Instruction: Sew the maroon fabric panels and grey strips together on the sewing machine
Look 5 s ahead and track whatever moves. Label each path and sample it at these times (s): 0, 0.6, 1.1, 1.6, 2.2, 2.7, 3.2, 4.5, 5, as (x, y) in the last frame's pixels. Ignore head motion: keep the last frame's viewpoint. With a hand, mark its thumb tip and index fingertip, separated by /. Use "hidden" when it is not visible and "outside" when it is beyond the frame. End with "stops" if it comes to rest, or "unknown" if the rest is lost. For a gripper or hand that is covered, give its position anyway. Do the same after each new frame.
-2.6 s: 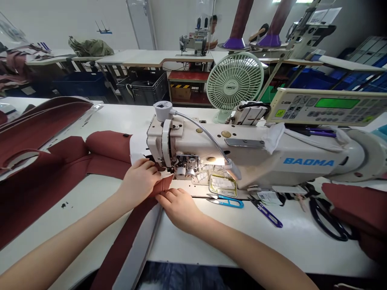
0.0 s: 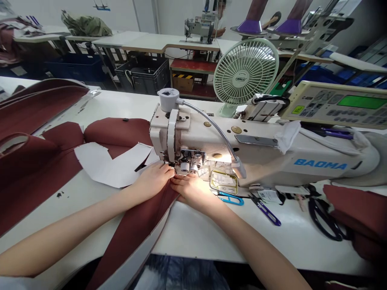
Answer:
maroon fabric panel assembly with grey backing: (106, 161) (100, 164) (87, 166) (80, 166) (77, 165) (82, 161) (80, 162) (76, 162) (75, 162)
left hand: (168, 174)/(170, 176) (169, 172)/(170, 174) (168, 171)/(169, 175) (163, 171)/(171, 171) (160, 176)/(171, 172) (167, 174)/(169, 175) (169, 172)/(171, 174) (166, 174)/(169, 173) (163, 177)/(166, 176)
right hand: (175, 195)/(171, 187) (170, 184)/(169, 178) (167, 181)/(165, 181) (162, 180)/(163, 174) (151, 191)/(153, 180) (157, 190)/(157, 185) (162, 190)/(160, 184) (149, 203)/(147, 198) (154, 202)/(153, 201)

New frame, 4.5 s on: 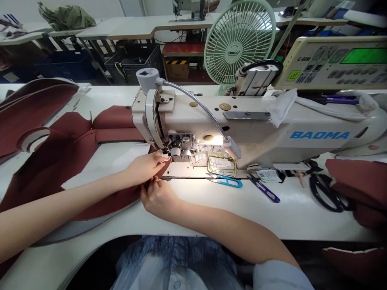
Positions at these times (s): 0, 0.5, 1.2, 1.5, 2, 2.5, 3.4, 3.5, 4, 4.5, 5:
maroon fabric panel assembly with grey backing: (70, 157) (68, 157) (62, 157) (61, 157) (59, 155) (58, 156) (59, 155) (59, 155) (61, 154) (66, 151) (69, 149)
left hand: (163, 162)/(166, 161) (160, 165)/(163, 165) (164, 167)/(165, 169) (160, 168)/(162, 170) (158, 170)/(163, 170) (162, 166)/(164, 167) (160, 170)/(163, 170) (158, 172)/(160, 172) (159, 177)/(164, 167) (160, 177)/(164, 166) (159, 169)/(162, 174)
right hand: (148, 191)/(147, 187) (153, 189)/(153, 189) (164, 183)/(161, 181) (166, 179)/(163, 177) (166, 182)/(164, 175) (166, 183)/(165, 178) (169, 181)/(166, 178) (168, 182)/(165, 178) (168, 189)/(163, 180) (168, 185)/(164, 179) (166, 185)/(163, 183)

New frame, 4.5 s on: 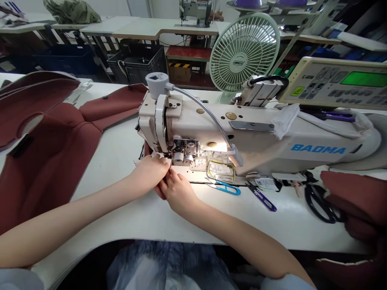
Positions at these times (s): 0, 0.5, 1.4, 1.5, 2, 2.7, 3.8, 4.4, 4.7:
maroon fabric panel assembly with grey backing: (65, 149) (68, 147) (70, 147) (71, 145) (69, 144) (62, 143) (52, 149) (52, 154) (63, 148)
left hand: (159, 180)/(163, 169) (159, 172)/(161, 177) (161, 168)/(167, 167) (160, 167)/(167, 166) (164, 162)/(168, 165) (164, 157)/(166, 162) (162, 155)/(166, 153) outside/(7, 148) (61, 159)/(71, 155)
right hand: (167, 189)/(163, 182) (165, 189)/(162, 186) (169, 177)/(167, 179) (168, 177)/(164, 175) (172, 171)/(169, 168) (173, 170)/(168, 163) (171, 170)/(165, 168) (166, 178)/(159, 173) (154, 178)/(138, 165)

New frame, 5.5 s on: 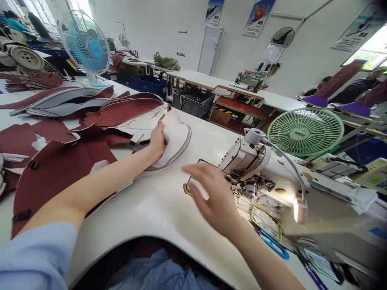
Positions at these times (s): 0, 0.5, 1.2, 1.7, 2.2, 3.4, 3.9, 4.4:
maroon fabric panel assembly with grey backing: (97, 161) (115, 176) (151, 190) (164, 182) (172, 179) (174, 182) (176, 178) (179, 170)
left hand: (166, 122)/(173, 125) (169, 164)/(175, 154) (200, 187)/(206, 186) (207, 189)/(212, 191) (212, 189)/(215, 191) (206, 204)/(216, 196) (216, 199)/(219, 199) (215, 191)/(220, 192)
right hand: (192, 181)/(182, 169) (166, 214)/(160, 194) (194, 215)/(186, 199) (212, 204)/(204, 198) (219, 207)/(211, 196) (219, 209)/(214, 204) (215, 211)/(210, 206) (212, 203)/(209, 195)

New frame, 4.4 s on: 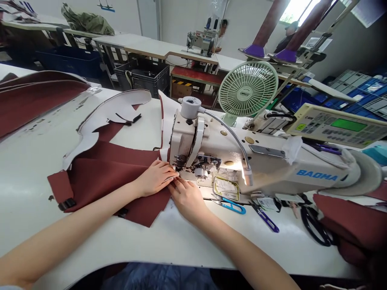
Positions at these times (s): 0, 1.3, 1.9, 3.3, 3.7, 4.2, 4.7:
maroon fabric panel assembly with grey backing: (118, 171) (123, 164) (124, 165) (121, 162) (122, 163) (123, 161) (127, 158)
left hand: (172, 178)/(179, 176) (170, 173)/(176, 175) (174, 173)/(176, 175) (173, 173)/(171, 178) (173, 179)/(171, 180) (172, 177)/(174, 179) (174, 172)/(175, 173)
right hand: (173, 191)/(169, 183) (175, 193)/(169, 187) (176, 190)/(170, 182) (173, 195)/(166, 186) (170, 196)/(165, 185) (168, 196)/(168, 181) (168, 191)/(169, 175)

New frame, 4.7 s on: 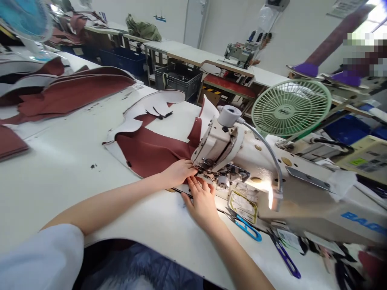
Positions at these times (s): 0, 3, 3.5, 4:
curved maroon and grey fabric strip: hidden hidden (65, 90) (77, 89)
left hand: (192, 175)/(192, 176) outside (61, 115)/(48, 100) (72, 118)/(80, 114)

